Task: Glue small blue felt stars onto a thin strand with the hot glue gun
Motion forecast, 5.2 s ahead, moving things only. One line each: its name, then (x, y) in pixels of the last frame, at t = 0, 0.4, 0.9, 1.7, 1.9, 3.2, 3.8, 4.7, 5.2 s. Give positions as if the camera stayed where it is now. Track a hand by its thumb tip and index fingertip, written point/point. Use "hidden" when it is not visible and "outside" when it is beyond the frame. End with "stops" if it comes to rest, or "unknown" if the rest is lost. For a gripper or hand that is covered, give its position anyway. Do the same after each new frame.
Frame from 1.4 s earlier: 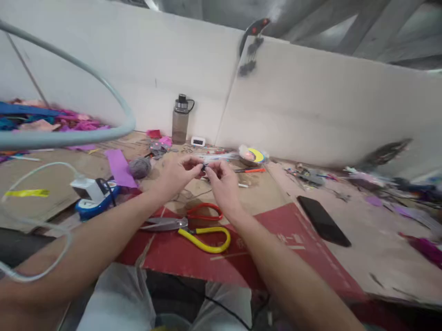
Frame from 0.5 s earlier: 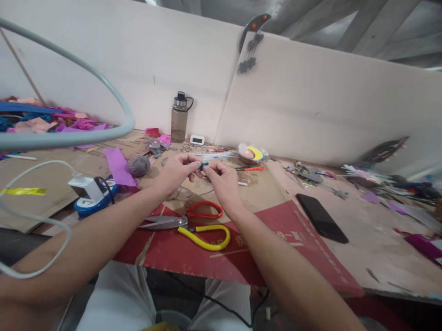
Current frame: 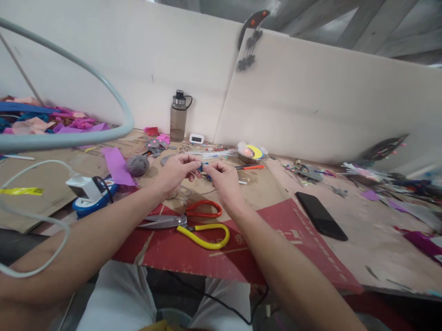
blue felt star on a thin strand: (202, 166) (202, 168) (203, 169) (193, 158) (186, 151) (179, 149) (185, 154) stops
blue hot glue gun: hidden hidden hidden hidden (231, 182) (226, 161) (216, 156) stops
left hand: (204, 164)/(201, 165) (204, 164)/(201, 166) (205, 165)/(201, 167) (195, 151)/(190, 155) (186, 145)/(181, 148) (177, 144)/(174, 147) (184, 148)/(182, 152) stops
right hand: (204, 165)/(207, 173) (204, 165)/(206, 162) (203, 166)/(204, 168) (203, 166)/(201, 167) (198, 172)/(192, 176) (221, 175)/(220, 171) (209, 168)/(211, 165) (209, 169)/(209, 160) (209, 169)/(210, 158)

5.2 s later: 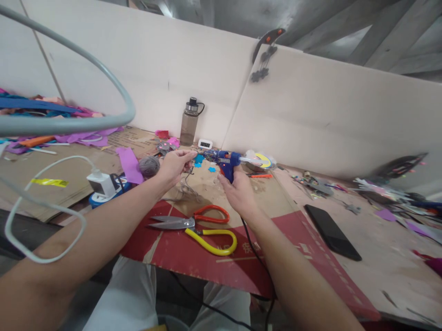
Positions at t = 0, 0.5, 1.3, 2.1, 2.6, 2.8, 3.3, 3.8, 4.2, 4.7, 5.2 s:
blue felt star on a thin strand: (200, 159) (199, 158) (199, 158) (200, 159) (200, 158) (200, 159) (199, 159) (201, 159) (205, 160) (208, 162) (211, 164)
blue hot glue gun: (227, 162) (228, 162) (229, 162) (226, 162) (229, 162) (229, 161) (228, 161) (233, 161) (231, 174) hidden hidden
left hand: (199, 152)/(195, 157) (199, 152)/(195, 156) (199, 152)/(195, 156) (199, 152)/(196, 156) (199, 152)/(196, 156) (199, 152)/(196, 157) (199, 152)/(196, 156) (200, 152)/(197, 156) (204, 155)/(201, 159) (211, 162)/(212, 162) (210, 159)/(209, 161)
right hand: (220, 173)/(221, 162) (221, 173)/(223, 164) (222, 173)/(223, 164) (221, 174)/(221, 164) (222, 174)/(223, 165) (222, 173)/(224, 164) (222, 174)/(222, 165) (226, 172)/(228, 164) (224, 184)/(227, 182) (217, 170)/(225, 165) (214, 168)/(225, 164)

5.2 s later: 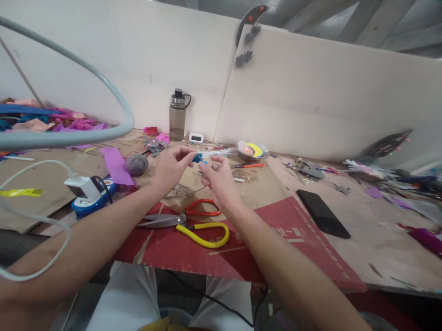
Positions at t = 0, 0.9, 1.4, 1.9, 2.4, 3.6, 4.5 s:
blue felt star on a thin strand: (198, 158) (201, 162) (201, 164) (203, 166) (204, 168) stops
left hand: (196, 153)/(196, 156) (203, 156)/(199, 160) (200, 162)/(198, 162) (201, 164)/(200, 164) (204, 160)/(205, 161) (206, 165)/(203, 169) (204, 165)/(201, 168)
right hand: (201, 162)/(212, 157) (205, 162)/(204, 162) (206, 162)/(206, 163) (207, 162)/(205, 163) (210, 164)/(208, 165) (207, 166)/(206, 166) (206, 165)/(204, 165)

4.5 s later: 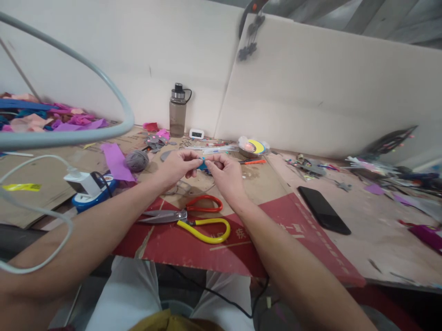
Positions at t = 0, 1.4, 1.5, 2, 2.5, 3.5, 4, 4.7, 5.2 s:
blue felt star on a thin strand: (204, 165) (203, 165) (203, 165) (202, 165) (202, 164) (160, 125) (154, 118) (178, 135) (185, 140)
blue hot glue gun: hidden hidden hidden hidden hidden (229, 173) (221, 175) (230, 143) (218, 147)
left hand: (204, 161)/(202, 164) (203, 167)/(203, 168) (203, 165)/(202, 166) (202, 162)/(202, 162) (204, 160)/(202, 161) (157, 122)/(152, 124) (147, 117)/(146, 118) (174, 132)/(176, 134) (182, 136)/(179, 141)
right hand: (207, 161)/(205, 161) (208, 165)/(206, 163) (208, 164)/(207, 159) (207, 165)/(206, 167) (209, 163)/(207, 164) (188, 184)/(179, 180) (219, 180)/(228, 184) (219, 156)/(221, 148) (207, 160)/(209, 158)

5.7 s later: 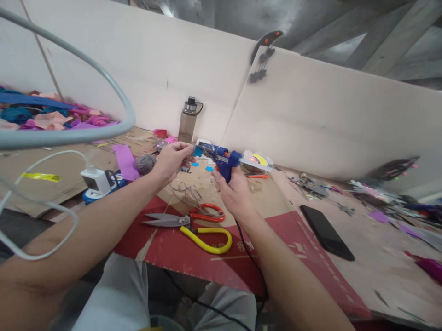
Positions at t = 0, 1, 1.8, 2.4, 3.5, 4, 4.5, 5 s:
blue hot glue gun: (224, 159) (224, 160) (224, 159) (224, 159) (227, 159) (227, 158) (234, 158) (223, 181)
left hand: (197, 146)/(193, 150) (197, 146)/(192, 149) (197, 145)/(191, 149) (198, 147)/(192, 149) (196, 146)/(192, 149) (197, 146)/(191, 150) (194, 146)/(191, 150) (200, 156)/(201, 156)
right hand: (215, 169)/(215, 165) (216, 170)/(216, 166) (216, 170)/(215, 166) (215, 170)/(215, 167) (218, 169)/(220, 164) (218, 169)/(220, 164) (224, 166)/(225, 166) (226, 176)/(237, 182)

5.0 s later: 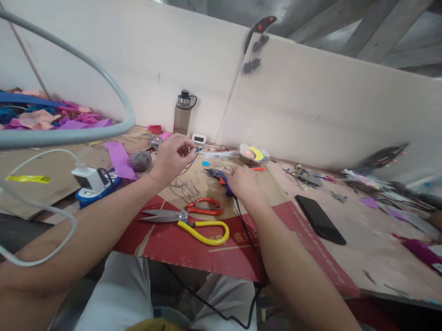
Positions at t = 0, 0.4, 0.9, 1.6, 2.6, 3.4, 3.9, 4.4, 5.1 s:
blue felt star on a thin strand: (198, 150) (205, 158) (205, 158) (209, 160) (207, 162) (207, 164) (208, 164) (207, 165) (207, 168)
left hand: (194, 151)/(196, 151) (199, 159)/(202, 154) (203, 157)/(202, 156) (208, 160)/(206, 158) (207, 161)/(205, 161) (209, 161)/(206, 161) (211, 163)/(206, 162) (208, 161)/(205, 163) (206, 165)/(205, 167)
right hand: (222, 170)/(233, 176) (200, 162)/(210, 160) (204, 163)/(210, 160) (212, 159)/(210, 163) (213, 160)/(212, 165) (211, 161)/(210, 163) (211, 161)/(210, 164) (212, 162)/(211, 161) (212, 163)/(211, 166)

